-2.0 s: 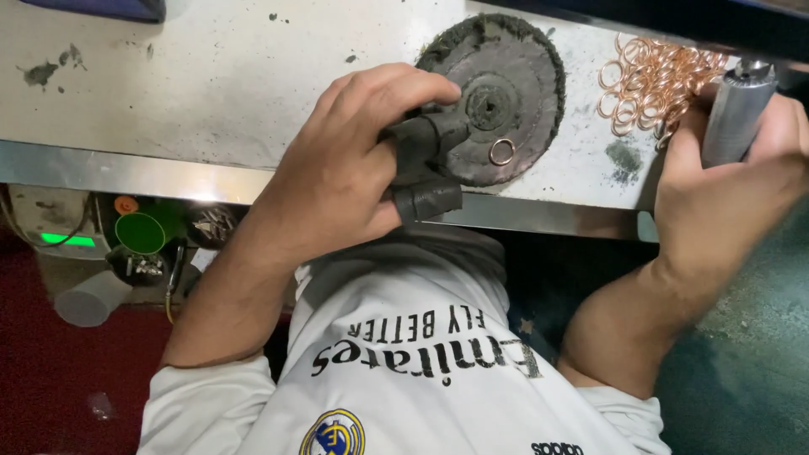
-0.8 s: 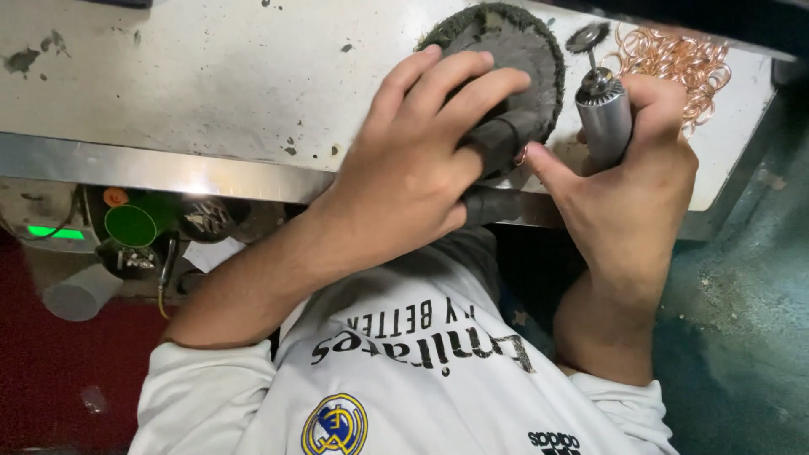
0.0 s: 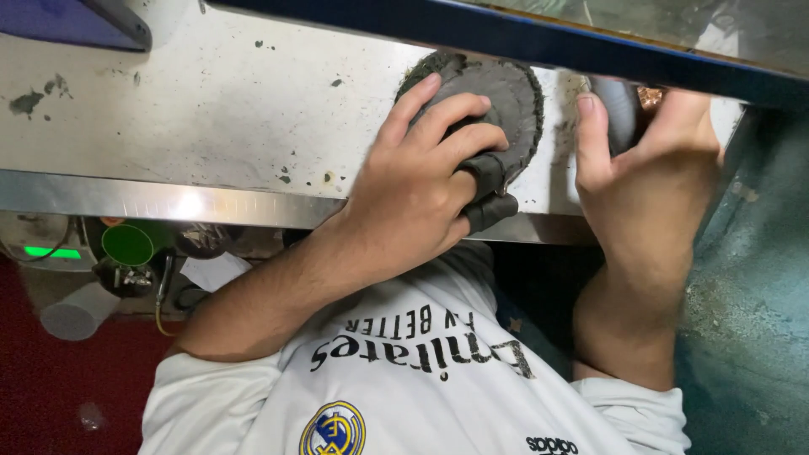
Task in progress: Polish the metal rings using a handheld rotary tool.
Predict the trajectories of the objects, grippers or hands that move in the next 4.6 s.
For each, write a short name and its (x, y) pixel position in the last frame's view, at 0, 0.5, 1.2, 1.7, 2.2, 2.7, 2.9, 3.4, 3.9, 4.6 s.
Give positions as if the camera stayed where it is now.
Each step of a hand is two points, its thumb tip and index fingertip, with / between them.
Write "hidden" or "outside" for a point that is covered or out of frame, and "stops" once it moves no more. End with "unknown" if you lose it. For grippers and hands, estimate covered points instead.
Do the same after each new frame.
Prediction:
handheld rotary tool: (616, 111) (593, 152) (604, 191) (566, 198) (569, 197) stops
left hand: (459, 203)/(455, 196) (474, 193)/(464, 190) (458, 192)/(461, 199) (462, 187)/(465, 195) (461, 183)/(462, 198) (457, 182)/(459, 200) (459, 182)/(458, 201) stops
right hand: (591, 100)/(657, 94) (517, 178)/(628, 131) (581, 191)/(618, 173) (528, 202)/(574, 176) (532, 201)/(572, 176) stops

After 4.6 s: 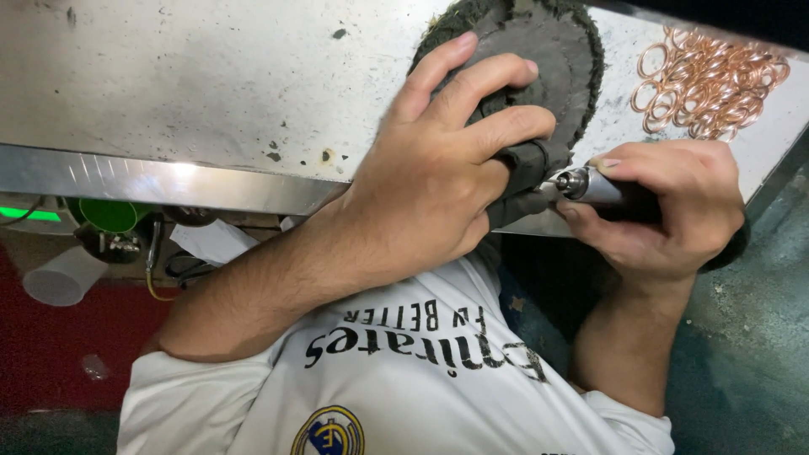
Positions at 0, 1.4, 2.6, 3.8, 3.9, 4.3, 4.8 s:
handheld rotary tool: (605, 190) (804, 218) outside (635, 159) (637, 157) (637, 155) (659, 134)
copper ring: (544, 185) (499, 180) (372, 68) stops
copper ring: hidden hidden hidden (531, 175) (533, 177) (542, 187) (550, 174)
left hand: (475, 180)/(474, 192) (461, 169)/(451, 178) (396, 107)/(353, 26) (522, 230)/(511, 150) (506, 183)/(510, 182) (481, 189)/(492, 181) (483, 187)/(512, 162)
right hand: (561, 199)/(614, 167) (777, 176)/(806, 177) (765, 148)/(807, 151) (547, 162)/(646, 126) (575, 159)/(653, 121) (555, 174)/(666, 123) (545, 161)/(709, 113)

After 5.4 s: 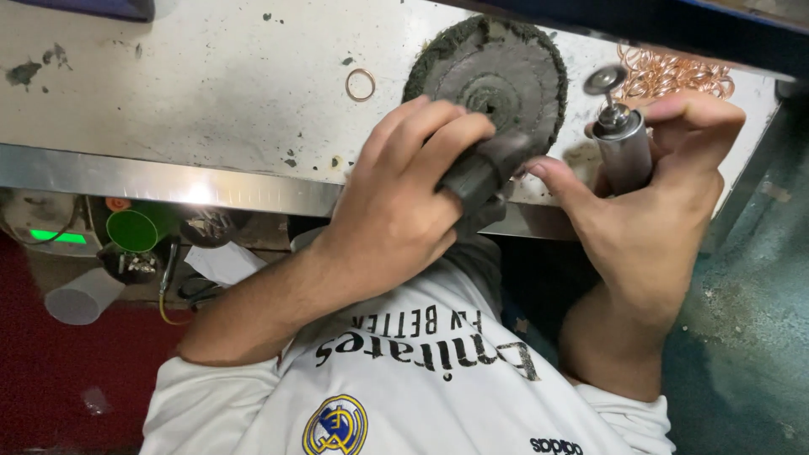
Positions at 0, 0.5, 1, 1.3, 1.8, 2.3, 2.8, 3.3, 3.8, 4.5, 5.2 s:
handheld rotary tool: (624, 149) (584, 157) (587, 141) (590, 142) (598, 146) (642, 134) (660, 85) (603, 194) (577, 191) stops
copper ring: (518, 173) (516, 166) (518, 158) (510, 174) hidden hidden hidden hidden (518, 190) stops
left hand: (485, 183)/(478, 150) (461, 187)/(460, 148) (423, 225)/(414, 216) (463, 199)/(463, 170) (455, 182)/(477, 180) (459, 188)/(466, 188) (459, 198)/(460, 193) (459, 174)/(458, 194) (461, 176)/(463, 190) (473, 167)/(471, 190) (467, 168)/(466, 192)
right hand: (529, 156)/(660, 122) (522, 160)/(610, 127) (532, 147)/(599, 105) (518, 161)/(611, 111) (523, 171)/(618, 113) (617, 127)/(679, 108) (627, 61)/(705, 49) (569, 189)/(615, 169) (537, 195)/(578, 163) (543, 198)/(579, 164) (536, 198)/(574, 162)

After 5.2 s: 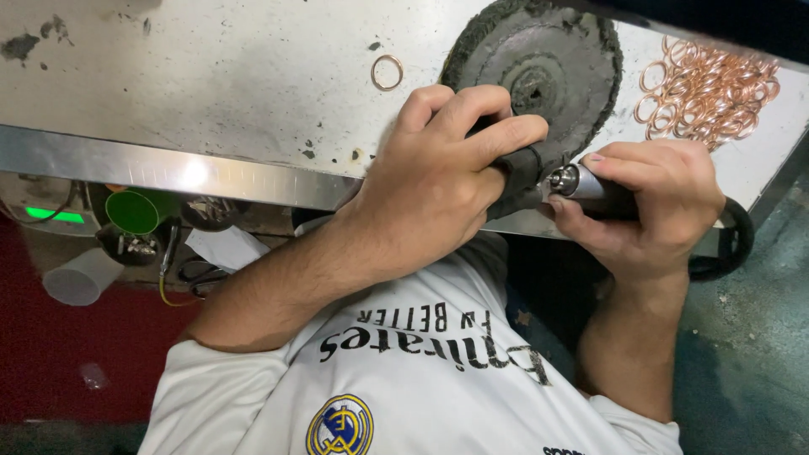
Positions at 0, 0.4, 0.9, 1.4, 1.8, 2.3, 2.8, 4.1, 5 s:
handheld rotary tool: (597, 188) (600, 188) (601, 188) (597, 186) (598, 188) (722, 194) (780, 191) (641, 157) (655, 175)
copper ring: (537, 186) (538, 185) (540, 185) (537, 183) (537, 185) (485, 142) (418, 87) stops
left hand: (484, 162)/(481, 187) (485, 163)/(483, 186) (482, 170)/(481, 187) (482, 173)/(478, 184) (481, 171)/(481, 186) (493, 156)/(486, 184) (403, 102)/(389, 53) (488, 185)/(500, 190) (481, 187)/(480, 197)
right hand: (553, 195)/(595, 159) (557, 193)/(600, 163) (558, 196)/(598, 164) (556, 189)/(597, 159) (557, 197)/(594, 164) (691, 182)/(740, 157) (715, 162)/(771, 155) (566, 181)/(674, 118) (621, 189)/(673, 154)

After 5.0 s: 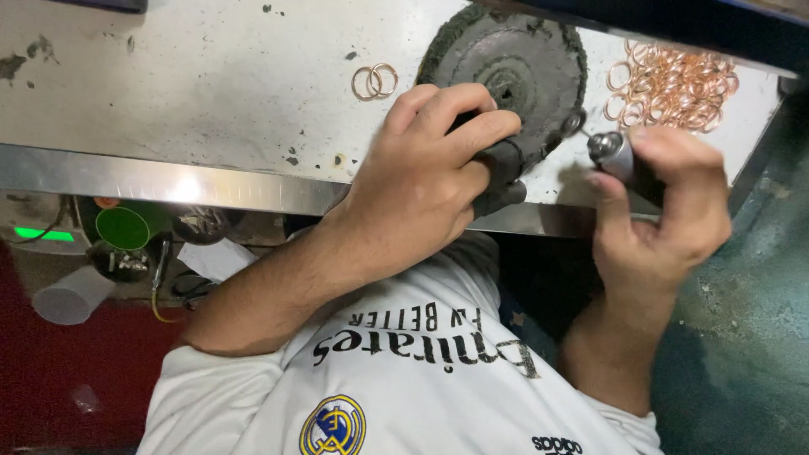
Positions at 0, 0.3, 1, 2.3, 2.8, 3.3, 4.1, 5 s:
handheld rotary tool: (622, 161) (591, 190) (580, 185) (583, 186) (580, 180) (747, 190) (807, 183) (615, 159)
copper ring: hidden (522, 181) (522, 188) (521, 185) (524, 180) (470, 154) (372, 106) (372, 106)
copper ring: hidden hidden hidden hidden hidden hidden (744, 159) (533, 197)
left hand: (456, 180)/(456, 189) (461, 169)/(457, 191) (471, 164)/(465, 187) (475, 169)/(469, 189) (477, 167)/(471, 186) (468, 158)/(464, 192) (410, 140)/(367, 67) (475, 203)/(510, 183)
right hand: (590, 176)/(638, 140) (550, 182)/(595, 161) (541, 193)/(577, 161) (542, 193)/(578, 160) (538, 187)/(577, 157) (714, 172)/(760, 165) (749, 154)/(801, 144) (542, 176)/(630, 119)

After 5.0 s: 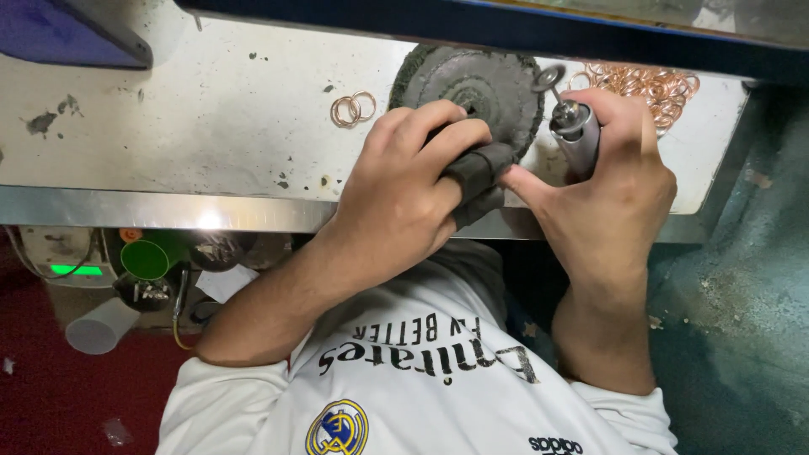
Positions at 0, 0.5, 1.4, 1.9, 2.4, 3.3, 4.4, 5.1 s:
handheld rotary tool: (576, 136) (578, 137) (607, 97) (571, 187) (549, 184) stops
left hand: (446, 187)/(475, 165) (437, 192)/(449, 186) (438, 198)/(429, 193) (440, 185)/(435, 193) stops
right hand: (514, 161)/(581, 96) (509, 167)/(587, 100) (557, 93)/(631, 92) (536, 195)/(577, 160) (513, 194)/(552, 161) stops

